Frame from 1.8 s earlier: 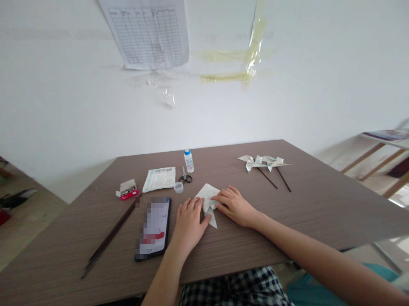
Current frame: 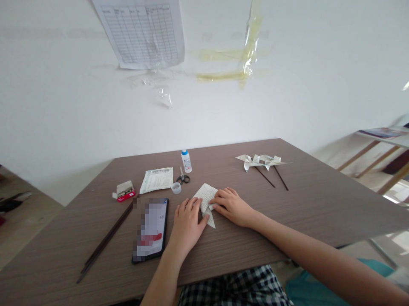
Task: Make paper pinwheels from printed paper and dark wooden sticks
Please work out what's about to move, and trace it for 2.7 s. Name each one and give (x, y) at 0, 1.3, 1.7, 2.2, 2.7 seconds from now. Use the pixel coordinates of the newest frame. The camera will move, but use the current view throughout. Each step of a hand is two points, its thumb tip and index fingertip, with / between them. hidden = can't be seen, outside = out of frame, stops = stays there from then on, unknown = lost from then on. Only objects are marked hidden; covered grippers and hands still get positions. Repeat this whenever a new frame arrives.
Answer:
left hand: (202, 214)/(201, 200) (202, 214)/(202, 201) (202, 214)/(202, 200) (198, 211)/(196, 198) (195, 204)/(194, 193)
right hand: (211, 206)/(207, 205) (210, 207)/(206, 203) (213, 204)/(207, 203) (226, 196)/(211, 195) (222, 199)/(214, 198)

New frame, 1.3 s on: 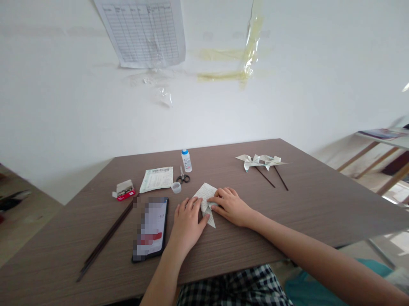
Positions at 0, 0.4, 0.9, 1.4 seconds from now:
left hand: (202, 214)/(201, 200) (202, 214)/(201, 200) (198, 210)/(196, 197) (195, 204)/(194, 193)
right hand: (210, 207)/(206, 203) (213, 204)/(207, 202) (226, 196)/(211, 195) (222, 199)/(214, 198)

